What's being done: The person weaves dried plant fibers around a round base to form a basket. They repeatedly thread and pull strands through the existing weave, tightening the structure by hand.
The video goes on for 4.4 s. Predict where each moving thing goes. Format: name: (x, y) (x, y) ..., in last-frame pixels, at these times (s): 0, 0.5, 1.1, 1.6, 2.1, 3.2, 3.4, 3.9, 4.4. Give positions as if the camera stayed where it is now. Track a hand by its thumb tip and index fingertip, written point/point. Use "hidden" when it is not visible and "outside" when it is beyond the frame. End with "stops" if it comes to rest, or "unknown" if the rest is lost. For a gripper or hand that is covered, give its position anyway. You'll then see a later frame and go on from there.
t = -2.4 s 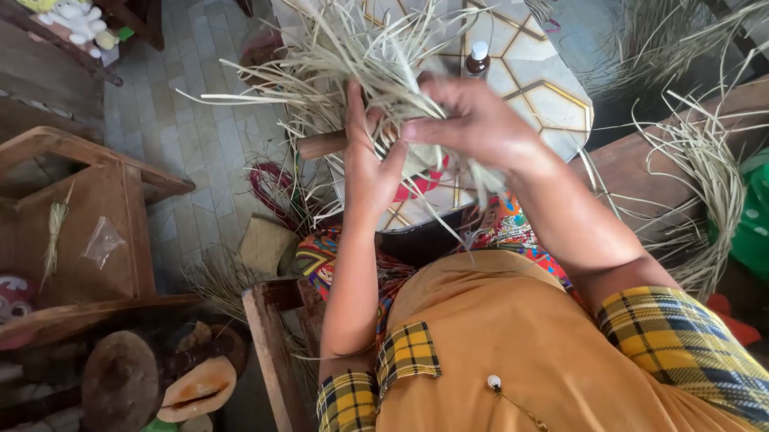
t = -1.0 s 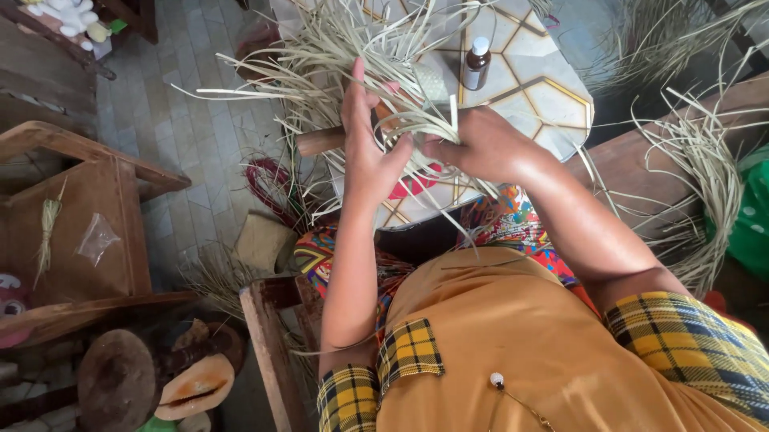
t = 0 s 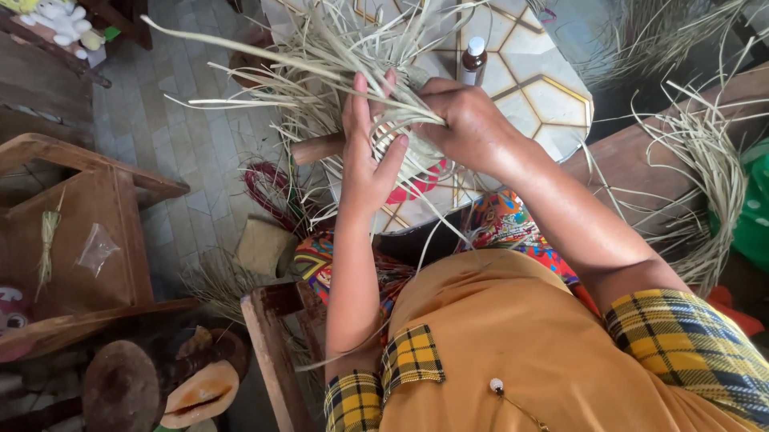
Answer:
left hand: (402, 134)/(358, 80) (401, 130)/(346, 81) (404, 136)/(351, 60) (401, 129)/(345, 65) (405, 128)/(344, 68) (407, 128)/(350, 64) (411, 127)/(352, 54) stops
right hand: (414, 124)/(414, 122) (370, 95)/(382, 90) (428, 148)/(455, 140) (395, 118)/(383, 93) (400, 114)/(412, 105) (443, 133)/(455, 128) (427, 131)/(456, 121) (433, 134)/(440, 120) (434, 118)/(428, 127)

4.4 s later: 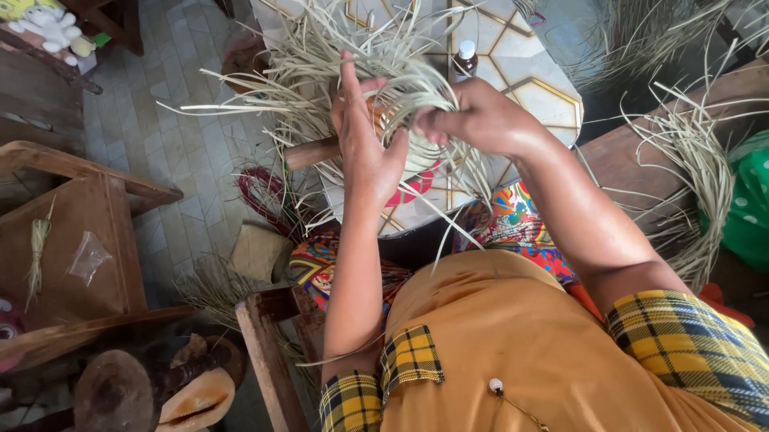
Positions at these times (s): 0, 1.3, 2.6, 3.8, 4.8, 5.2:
left hand: (403, 127)/(343, 59) (404, 123)/(344, 47) (418, 121)/(343, 38) (396, 120)/(339, 45) (403, 115)/(361, 34) (395, 115)/(362, 30)
right hand: (427, 124)/(422, 133) (426, 113)/(440, 101) (424, 135)/(415, 131) (398, 82)/(390, 62) (410, 97)/(411, 104) (414, 98)/(418, 94)

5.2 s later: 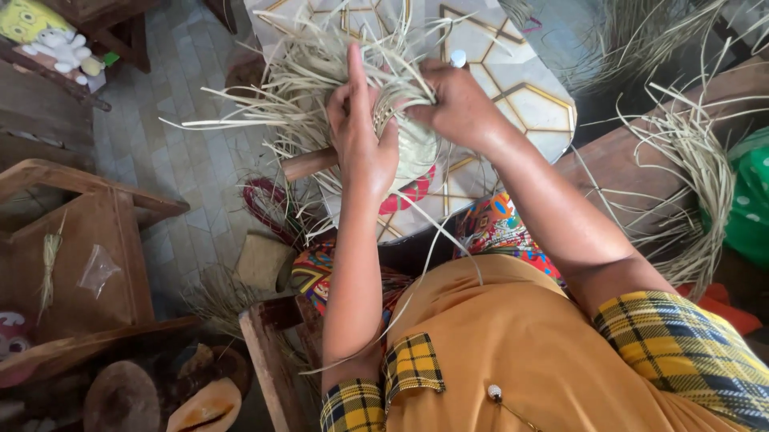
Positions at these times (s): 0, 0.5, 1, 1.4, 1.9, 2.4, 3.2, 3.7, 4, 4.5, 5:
partly woven straw basket on a round wooden form: (387, 132) (391, 130) (393, 128) (393, 128) (396, 124) (394, 124) (399, 119) (397, 119) (384, 129) (364, 138) (345, 143)
left hand: (387, 127)/(349, 50) (405, 126)/(344, 52) (404, 127)/(338, 51) (408, 122)/(346, 50) (395, 114)/(348, 43) (382, 115)/(338, 49) (398, 114)/(341, 37) (421, 111)/(394, 30) (347, 73)/(312, 7) (179, 167)/(116, 171) (344, 210)/(341, 210)
right hand: (404, 111)/(408, 107) (400, 108)/(403, 95) (434, 117)/(445, 109) (397, 108)/(410, 92) (412, 106)/(406, 106) (400, 105)/(393, 98) (420, 94)/(412, 78) (501, 166)/(439, 143) (496, 195)/(453, 151) (571, 167)/(557, 134) (347, 203)/(331, 195)

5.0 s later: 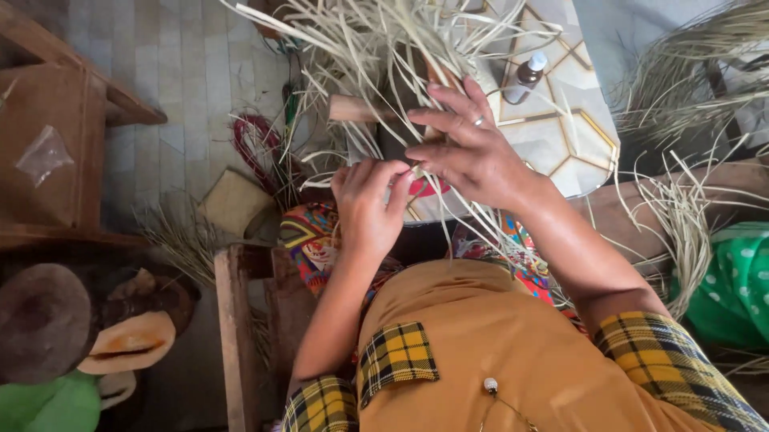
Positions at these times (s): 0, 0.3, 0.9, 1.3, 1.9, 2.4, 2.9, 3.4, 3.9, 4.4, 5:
left hand: (408, 173)/(404, 172) (405, 174)/(402, 177) (365, 178)/(366, 154) (353, 168)/(365, 163) (394, 177)/(397, 175) (397, 172)/(397, 177) (378, 151)/(374, 151) (388, 170)/(398, 171) (352, 135)/(357, 132) (387, 182)/(384, 176) (365, 154)/(370, 157)
right hand: (423, 166)/(406, 153) (407, 165)/(397, 159) stops

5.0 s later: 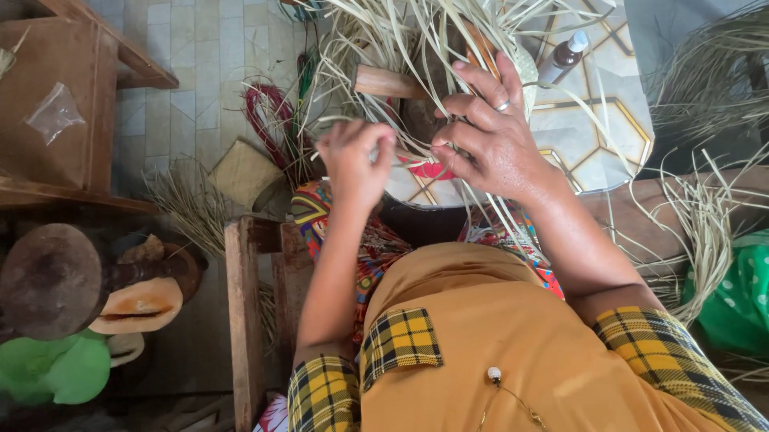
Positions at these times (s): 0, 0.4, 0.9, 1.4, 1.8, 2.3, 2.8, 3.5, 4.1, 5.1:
partly woven straw basket on a round wooden form: (466, 84) (467, 82) (467, 81) (470, 80) (515, 73) (510, 79) (502, 75) (506, 73) (501, 74) (509, 81)
left hand: (388, 133)/(392, 136) (307, 153)/(323, 152) (422, 142)/(425, 140) (416, 119)/(417, 123) (412, 173)/(430, 169) (568, 157)/(583, 110) (549, 151)/(553, 102) (549, 143)/(558, 102) (539, 142)/(556, 99) (557, 131)/(556, 102)
right hand: (434, 143)/(441, 143) (434, 143)/(446, 142) (432, 143)/(439, 144) (438, 136)/(442, 135) (512, 204)/(483, 186) (558, 63)/(557, 52) (525, 44)/(530, 26) (539, 47)/(534, 35) (553, 52)/(546, 52) (528, 47)/(548, 59)

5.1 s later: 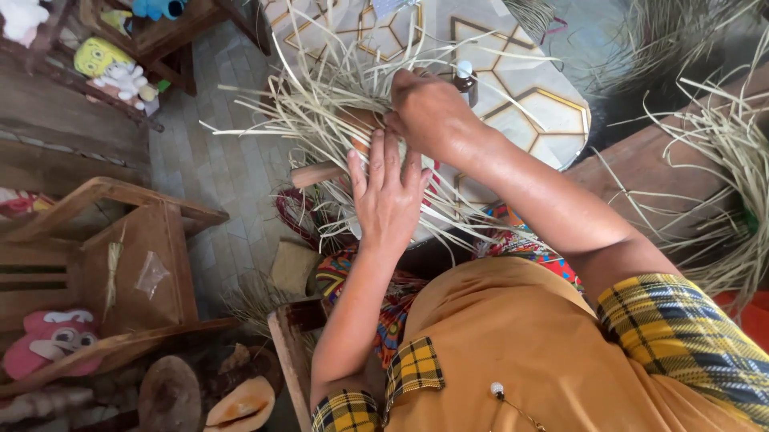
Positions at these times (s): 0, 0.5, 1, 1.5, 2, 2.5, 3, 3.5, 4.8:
partly woven straw basket on a round wooden form: (380, 146) (385, 148) (386, 149) (383, 146) (399, 154) (368, 156) (365, 162) (355, 168) (369, 157)
left hand: (430, 165)/(412, 149) (431, 182)/(424, 153) (431, 177)/(424, 151) (432, 184)/(430, 161) (381, 155)/(391, 147) (387, 146)/(394, 156) (155, 281)/(144, 274) (376, 159)/(373, 155) (374, 186)/(368, 194)
right hand: (387, 116)/(409, 115) (407, 131)/(402, 121) (413, 133)/(411, 123) (393, 142)/(397, 130) (387, 398)/(358, 387) (402, 143)/(396, 145) (398, 144)/(394, 149) (393, 155)/(392, 155) (417, 145)/(396, 141)

